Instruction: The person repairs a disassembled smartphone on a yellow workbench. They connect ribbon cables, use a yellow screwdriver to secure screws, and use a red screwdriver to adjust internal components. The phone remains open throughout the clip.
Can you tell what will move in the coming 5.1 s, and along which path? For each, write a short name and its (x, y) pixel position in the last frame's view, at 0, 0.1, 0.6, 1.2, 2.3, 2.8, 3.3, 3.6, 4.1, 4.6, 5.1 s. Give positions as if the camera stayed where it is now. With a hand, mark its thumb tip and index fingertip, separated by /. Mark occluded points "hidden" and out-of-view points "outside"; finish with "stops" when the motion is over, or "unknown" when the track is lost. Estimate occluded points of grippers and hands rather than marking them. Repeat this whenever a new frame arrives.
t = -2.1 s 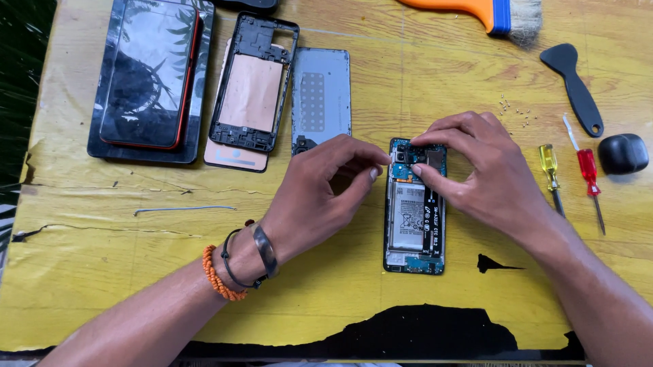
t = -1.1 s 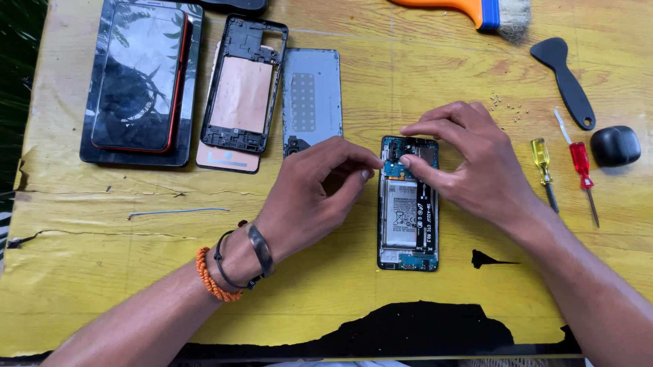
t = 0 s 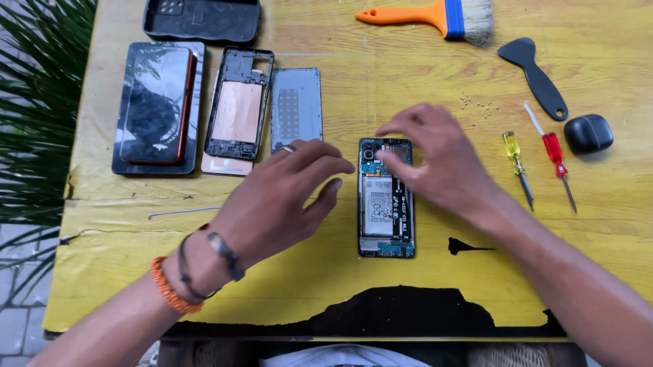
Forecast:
yellow-handled screwdriver: (516, 163) (517, 161) (523, 154) (548, 87) (545, 75) (587, 84) (602, 100) (595, 101) (603, 92) (590, 88) (590, 97)
left hand: (337, 189)/(355, 170) (345, 195)/(362, 171) (358, 187)/(370, 161) (370, 193)/(383, 158) (370, 196)/(384, 161) (372, 186)/(393, 161) (373, 212)/(384, 192) (365, 225)/(376, 205) (364, 233)/(371, 209) (361, 235)/(369, 211) (384, 182)/(395, 169)
right hand: (383, 154)/(385, 131) (425, 126)/(424, 108) (515, 159)/(529, 141) (567, 81)/(583, 71) (554, 77)/(580, 66) (598, 86)/(618, 77) (618, 99)/(646, 95) (614, 100)/(638, 92) (621, 92)/(648, 82) (603, 89)/(623, 78) (608, 98)/(631, 87)

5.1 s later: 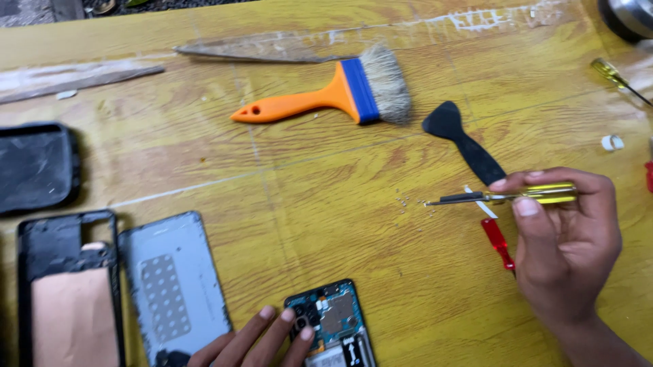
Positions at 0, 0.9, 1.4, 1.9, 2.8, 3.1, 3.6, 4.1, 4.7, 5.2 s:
yellow-handled screwdriver: (505, 196) (380, 238) (379, 239) (379, 240) (375, 250) (365, 252) (321, 259) (321, 259) (322, 241) (242, 189)
left hand: (302, 336)/(311, 325) (281, 344)/(295, 295) (271, 335)/(286, 292) (273, 335)/(286, 287) (269, 332)/(285, 286) (270, 335)/(284, 288) (271, 340)/(274, 287) stops
right hand: (524, 198)/(542, 182) (402, 241)/(408, 219) (400, 243)/(410, 218) (400, 241)/(410, 219) (393, 250)/(412, 230) (381, 252)/(402, 231) (324, 257)/(329, 239) (320, 254)/(330, 238) (304, 245)/(313, 231) (277, 177)/(277, 161)

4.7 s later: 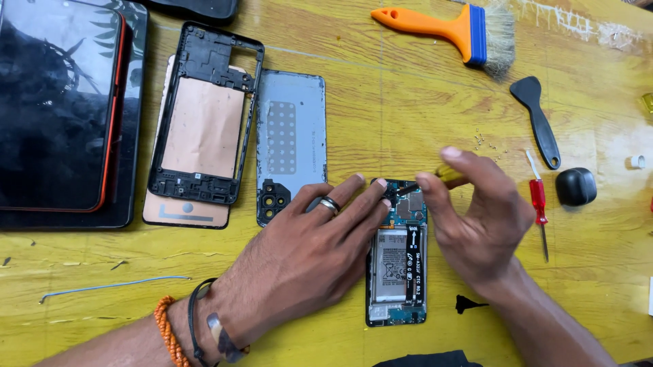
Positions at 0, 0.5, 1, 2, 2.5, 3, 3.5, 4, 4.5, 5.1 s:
yellow-handled screwdriver: (441, 177) (367, 112) (442, 125) (453, 183) (454, 183) (450, 185) (458, 189) (451, 187) (446, 183) (437, 183)
left hand: (371, 248)/(385, 203) (365, 248)/(384, 206) (372, 250)/(386, 209) (380, 247)/(396, 207) stops
right hand: (415, 178)/(440, 165) (410, 110)/(414, 96) (459, 88)/(458, 68) (474, 175)/(483, 164) (471, 175)/(480, 163) (462, 179)/(478, 167) (434, 182)/(509, 175) (448, 184)/(468, 172) (464, 182)/(459, 155) (435, 184)/(455, 169)

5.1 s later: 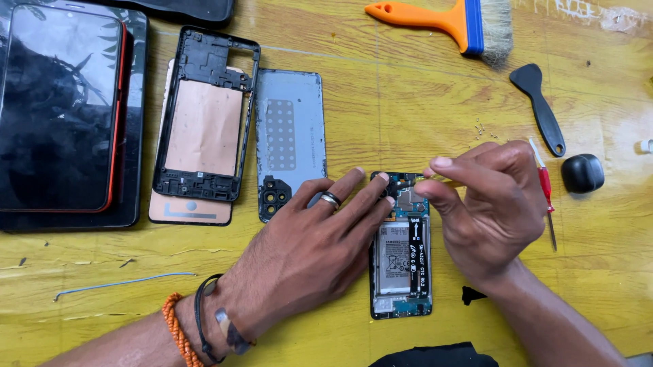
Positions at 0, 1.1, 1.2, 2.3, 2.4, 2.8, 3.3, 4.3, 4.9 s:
yellow-handled screwdriver: (428, 177) (438, 174) (433, 182) (440, 225) (442, 224) (442, 218) (440, 224) (434, 203) (439, 184)
left hand: (373, 245)/(391, 200) (371, 246)/(381, 211) (372, 249)/(382, 212) (379, 244)/(385, 221) (379, 242)/(385, 220) (381, 241)/(384, 216) (379, 239)/(385, 214) (374, 247)/(387, 213) (375, 244)/(391, 207)
right hand: (426, 179)/(445, 162) (454, 180)/(455, 154) (454, 188)/(453, 165) (446, 235)/(449, 214) (450, 229)/(446, 209) (438, 227)/(438, 203) (421, 230)/(440, 201) (436, 209)/(447, 191) (422, 185)/(446, 174)

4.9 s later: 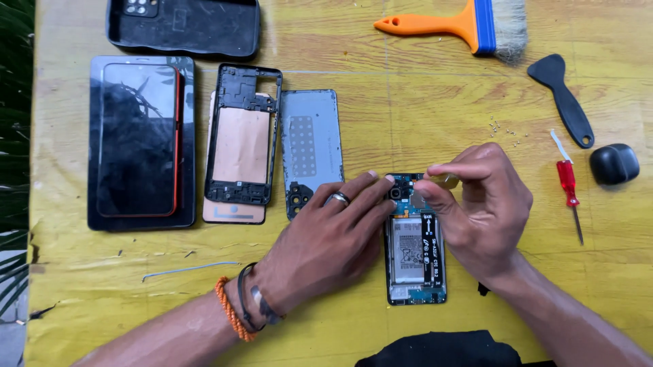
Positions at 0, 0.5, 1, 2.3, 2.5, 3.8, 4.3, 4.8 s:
yellow-handled screwdriver: (439, 181) (443, 179) (508, 222) (510, 215) stops
open smartphone with exposed battery and circuit board: (415, 240) (415, 240) (415, 240) (430, 259) (436, 267) (449, 270) (450, 272) (452, 302)
left hand: (381, 238)/(394, 205) (385, 237)/(397, 209) (381, 240)/(399, 198) (397, 273)/(425, 233) (399, 282)/(428, 246) (407, 266)/(422, 244) (409, 270)/(424, 244) (409, 271)/(422, 237)
right hand: (420, 183)/(443, 172) (422, 176)/(444, 173) (485, 212)/(503, 188) (481, 282)/(451, 252) (486, 291)/(459, 259) unknown

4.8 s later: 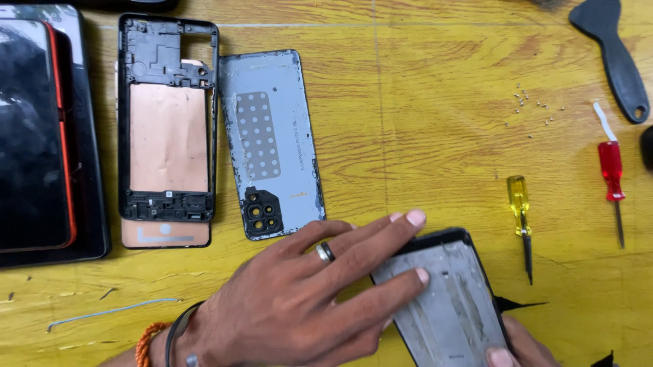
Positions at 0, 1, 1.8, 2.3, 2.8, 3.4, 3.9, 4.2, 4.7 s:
yellow-handled screwdriver: (521, 221) (521, 221) (571, 212) (521, 215) (507, 208) (466, 216) (436, 206) (440, 213) (452, 211)
open smartphone with exposed battery and circuit board: (446, 311) (415, 245) (435, 264) stops
left hand: (398, 310)/(414, 271) (376, 261)/(366, 251) (389, 281)/(407, 249) (419, 289)/(431, 237) (414, 271)/(422, 232) (394, 260)/(407, 225) (380, 236)/(393, 213) (370, 227)/(381, 203) (351, 210)/(374, 183)
right hand: (502, 345)/(480, 315) (382, 311)/(403, 269) (574, 192)/(569, 141) (533, 229)/(555, 205) (517, 216)/(529, 192) (477, 240)/(486, 197) (489, 230)/(490, 224) (498, 223)/(491, 240) (543, 234)/(521, 205)

